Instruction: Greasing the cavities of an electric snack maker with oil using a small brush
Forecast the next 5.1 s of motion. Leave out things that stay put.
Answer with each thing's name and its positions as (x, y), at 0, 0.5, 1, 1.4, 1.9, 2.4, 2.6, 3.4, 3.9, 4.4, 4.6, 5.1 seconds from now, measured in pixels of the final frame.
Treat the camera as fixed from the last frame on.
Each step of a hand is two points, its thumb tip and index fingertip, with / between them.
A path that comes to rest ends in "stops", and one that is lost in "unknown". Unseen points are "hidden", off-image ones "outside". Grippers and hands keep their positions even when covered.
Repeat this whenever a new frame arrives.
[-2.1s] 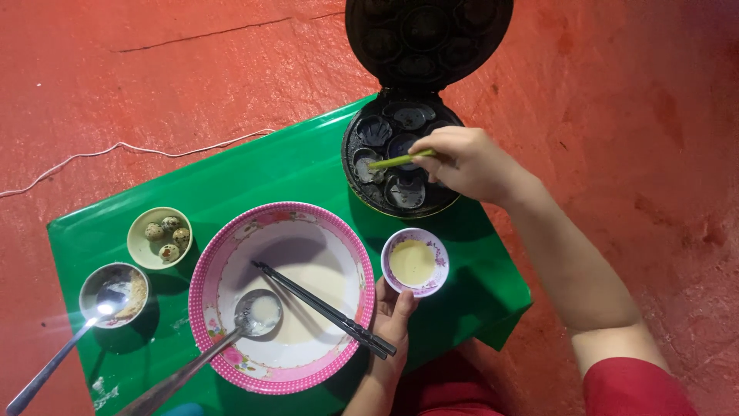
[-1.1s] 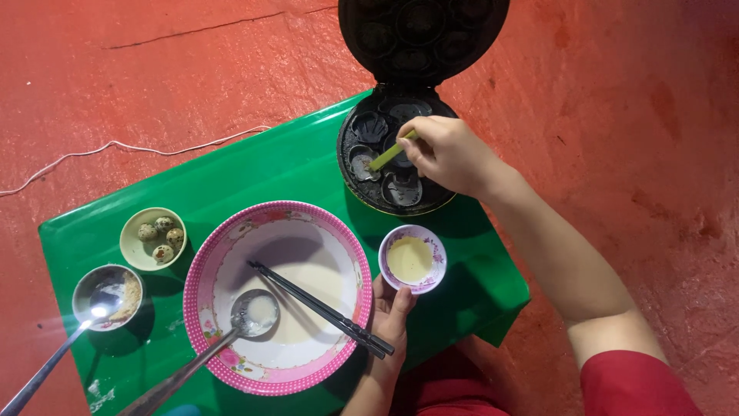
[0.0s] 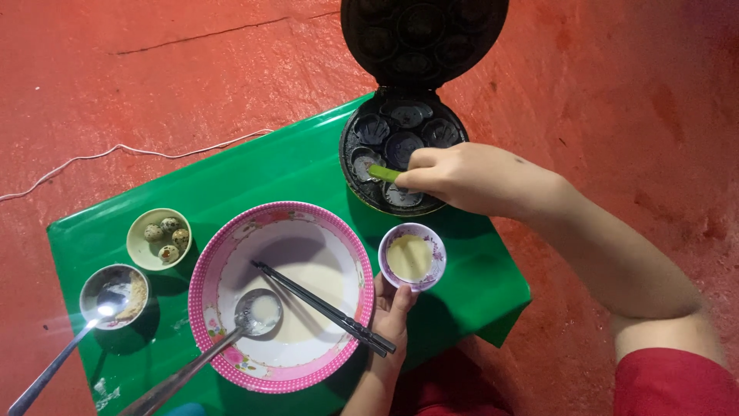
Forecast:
green stalk brush: (398, 178) (451, 248) (463, 255) (462, 157) (442, 178) (434, 175) (437, 175) (469, 196) (446, 288) (452, 273) (472, 219) (408, 127)
right hand: (432, 185)/(407, 184) (467, 256)/(454, 252) (499, 277)/(480, 254) (491, 154)/(481, 150) (461, 195)/(444, 183) (448, 194)/(436, 182) (444, 186)/(435, 174) (486, 202)/(477, 194) (478, 303)/(455, 302) (492, 291)/(467, 283) (498, 242)/(486, 225) (420, 146)/(410, 135)

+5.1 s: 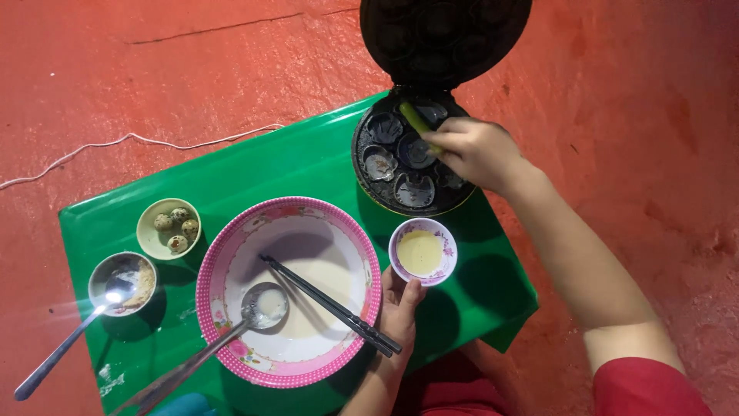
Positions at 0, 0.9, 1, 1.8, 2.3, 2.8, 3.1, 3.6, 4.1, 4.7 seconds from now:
green stalk brush: (423, 128) (449, 135) (454, 131) (461, 121) (460, 144) (459, 283) (469, 277) (424, 145) (414, 154) (415, 152)
small purple floral oil bowl: (423, 252) (428, 250) (428, 248) (430, 248) (429, 245) (433, 244) (435, 242) (431, 245) stops
right hand: (434, 148)/(424, 136) (467, 145)/(454, 136) (472, 141)/(459, 135) (470, 130)/(460, 120) (469, 155)/(465, 146) (496, 303)/(469, 303) (507, 297)/(479, 292) (445, 163)/(432, 154) (428, 167)/(418, 157) (423, 161)/(411, 153)

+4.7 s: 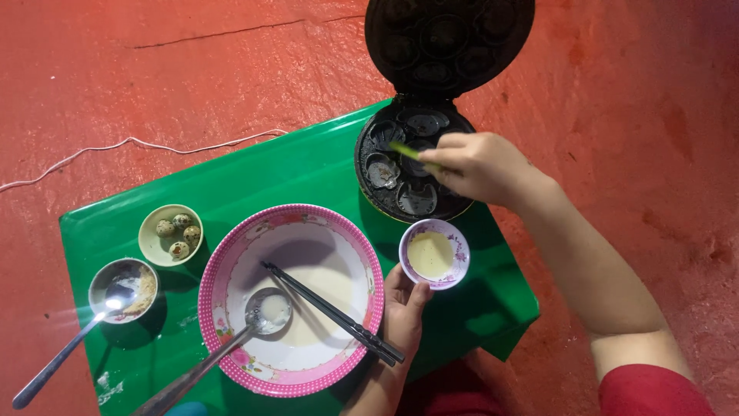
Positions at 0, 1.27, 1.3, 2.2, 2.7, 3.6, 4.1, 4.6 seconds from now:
green stalk brush: (420, 158) (416, 152) (415, 152) (414, 159) (491, 197) (501, 201) (454, 63) (464, 67)
right hand: (428, 168)/(416, 159) (431, 170)/(422, 159) (430, 167)/(422, 158) (439, 172)/(416, 164) (514, 200)/(502, 190) (547, 239)/(527, 228) (481, 91)/(467, 89) (500, 91)/(481, 92)

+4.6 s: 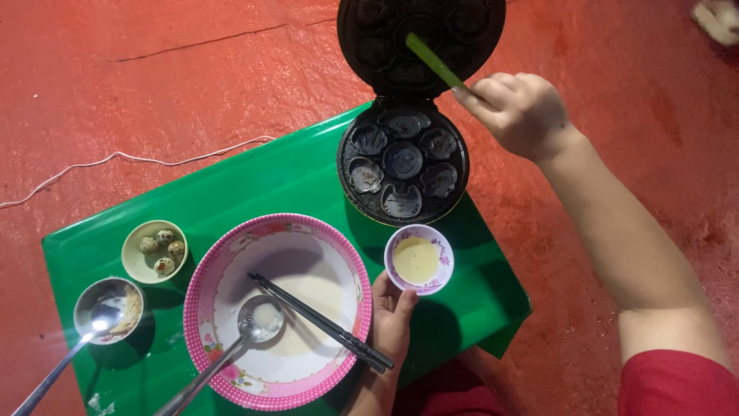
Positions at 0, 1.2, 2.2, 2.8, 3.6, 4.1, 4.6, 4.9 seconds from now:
green stalk brush: (439, 68) (445, 77) (458, 90) (461, 279) (514, 132) (423, 103) (440, 90) (429, 93)
right hand: (476, 90)/(458, 92) (476, 103)/(457, 100) (489, 125)/(471, 118) (501, 305)/(482, 296) (536, 156)/(530, 137) (444, 127)/(433, 121) (479, 108)/(457, 106) (459, 109)/(443, 106)

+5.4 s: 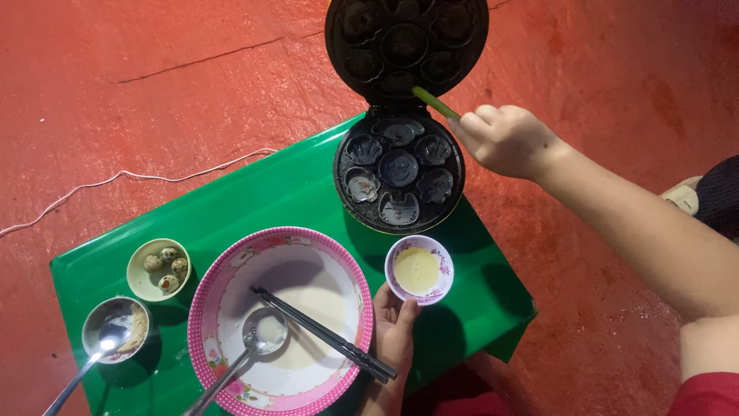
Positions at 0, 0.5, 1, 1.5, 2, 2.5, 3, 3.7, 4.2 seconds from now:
green stalk brush: (442, 107) (424, 91) (445, 116) (461, 274) (459, 290) (458, 283) (503, 184) (480, 85) (471, 85)
right hand: (467, 120)/(450, 119) (449, 99)/(431, 94) (479, 138)/(459, 123) (514, 273)/(481, 275) (502, 306)/(469, 296) (495, 295)/(480, 280) (551, 207)/(545, 183) (513, 97)/(508, 91) (510, 98)/(501, 90)

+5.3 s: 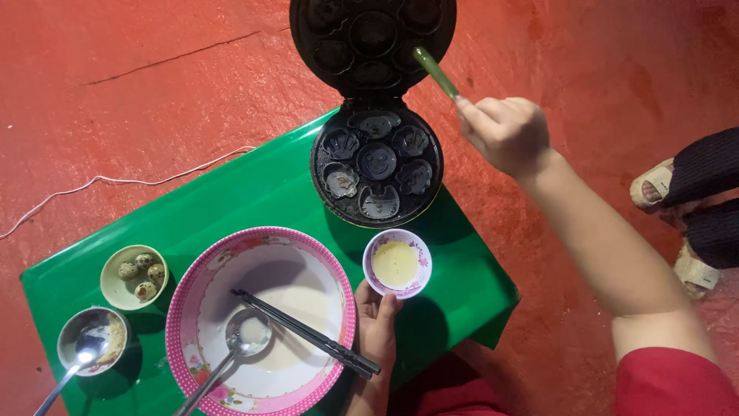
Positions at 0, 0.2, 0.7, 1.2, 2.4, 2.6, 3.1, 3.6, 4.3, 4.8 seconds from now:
green stalk brush: (440, 77) (434, 85) (441, 256) (449, 256) (459, 33) (442, 25) (455, 30) (443, 43) (434, 252) (444, 265)
right hand: (465, 110)/(459, 103) (464, 117)/(454, 109) (479, 252)/(468, 247) (485, 262)/(472, 251) (496, 70)/(485, 56) (483, 63)/(471, 48) (495, 67)/(483, 52) (470, 90)/(466, 70) (468, 250)/(455, 243) (477, 271)/(462, 262)

